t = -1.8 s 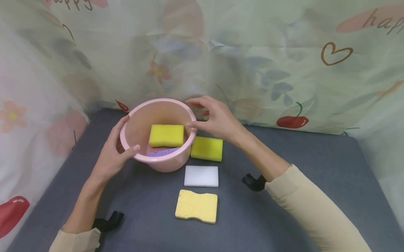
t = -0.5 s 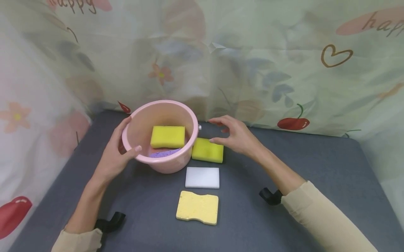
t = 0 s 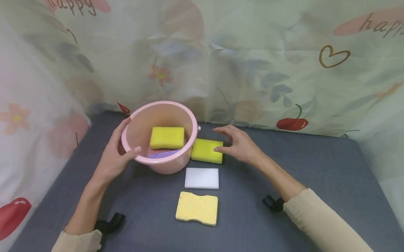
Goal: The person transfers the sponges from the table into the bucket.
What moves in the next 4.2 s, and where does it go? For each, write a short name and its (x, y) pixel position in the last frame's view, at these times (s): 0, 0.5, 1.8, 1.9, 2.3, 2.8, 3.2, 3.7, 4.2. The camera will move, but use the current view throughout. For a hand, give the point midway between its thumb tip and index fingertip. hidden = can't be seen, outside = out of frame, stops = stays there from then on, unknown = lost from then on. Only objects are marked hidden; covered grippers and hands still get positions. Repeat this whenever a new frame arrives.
bright yellow rectangular sponge: (207, 150) (207, 150) (211, 148) (213, 147) (218, 143) (222, 131) (225, 124) (224, 117) (215, 112)
right hand: (214, 140) (213, 146) (213, 147) (214, 146) (219, 141) (224, 131) (227, 124) (226, 118) (218, 114)

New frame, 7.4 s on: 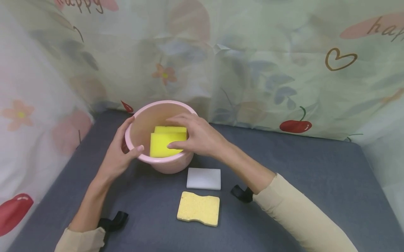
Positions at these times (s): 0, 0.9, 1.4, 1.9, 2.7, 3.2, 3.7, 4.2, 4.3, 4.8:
white rectangular sponge: (204, 178) (204, 178) (204, 178) (204, 178) (204, 178) (204, 178) (204, 178) (208, 174) (209, 173) (212, 164)
right hand: (168, 134) (192, 139) (202, 149) (208, 161) (211, 178) (210, 181) (209, 180) (214, 175) (214, 174) (218, 167)

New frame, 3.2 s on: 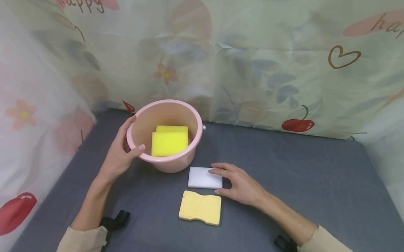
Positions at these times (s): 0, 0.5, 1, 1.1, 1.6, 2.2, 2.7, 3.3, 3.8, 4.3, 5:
white rectangular sponge: (205, 178) (205, 178) (209, 173) (210, 172) (213, 164) (211, 163) (205, 152) (193, 135) (183, 125) (175, 120) (168, 118)
right hand: (211, 180) (210, 179) (215, 175) (216, 173) (219, 166) (218, 160) (214, 152) (204, 137) (194, 127) (186, 121) (178, 119)

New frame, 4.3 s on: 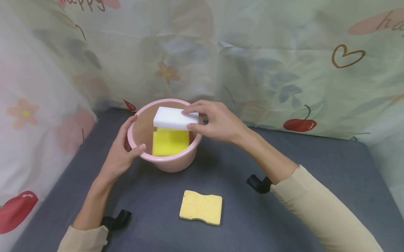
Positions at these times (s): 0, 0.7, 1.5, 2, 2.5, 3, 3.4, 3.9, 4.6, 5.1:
white rectangular sponge: (176, 119) (169, 117) (167, 125) (172, 122) stops
right hand: (187, 121) (180, 118) (175, 121) (177, 119) (188, 126) (198, 139) (203, 146) (210, 158) (211, 178) (209, 190)

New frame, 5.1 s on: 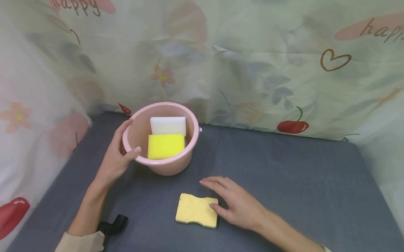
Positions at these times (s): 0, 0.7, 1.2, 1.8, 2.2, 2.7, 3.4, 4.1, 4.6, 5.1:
pale yellow contoured sponge: (197, 211) (197, 211) (197, 211) (197, 201) (197, 189) (197, 177) (191, 163) (179, 142) (169, 133) (161, 136)
right hand: (205, 191) (199, 203) (196, 211) (197, 202) (199, 190) (198, 179) (193, 165) (185, 142) (174, 132) (167, 134)

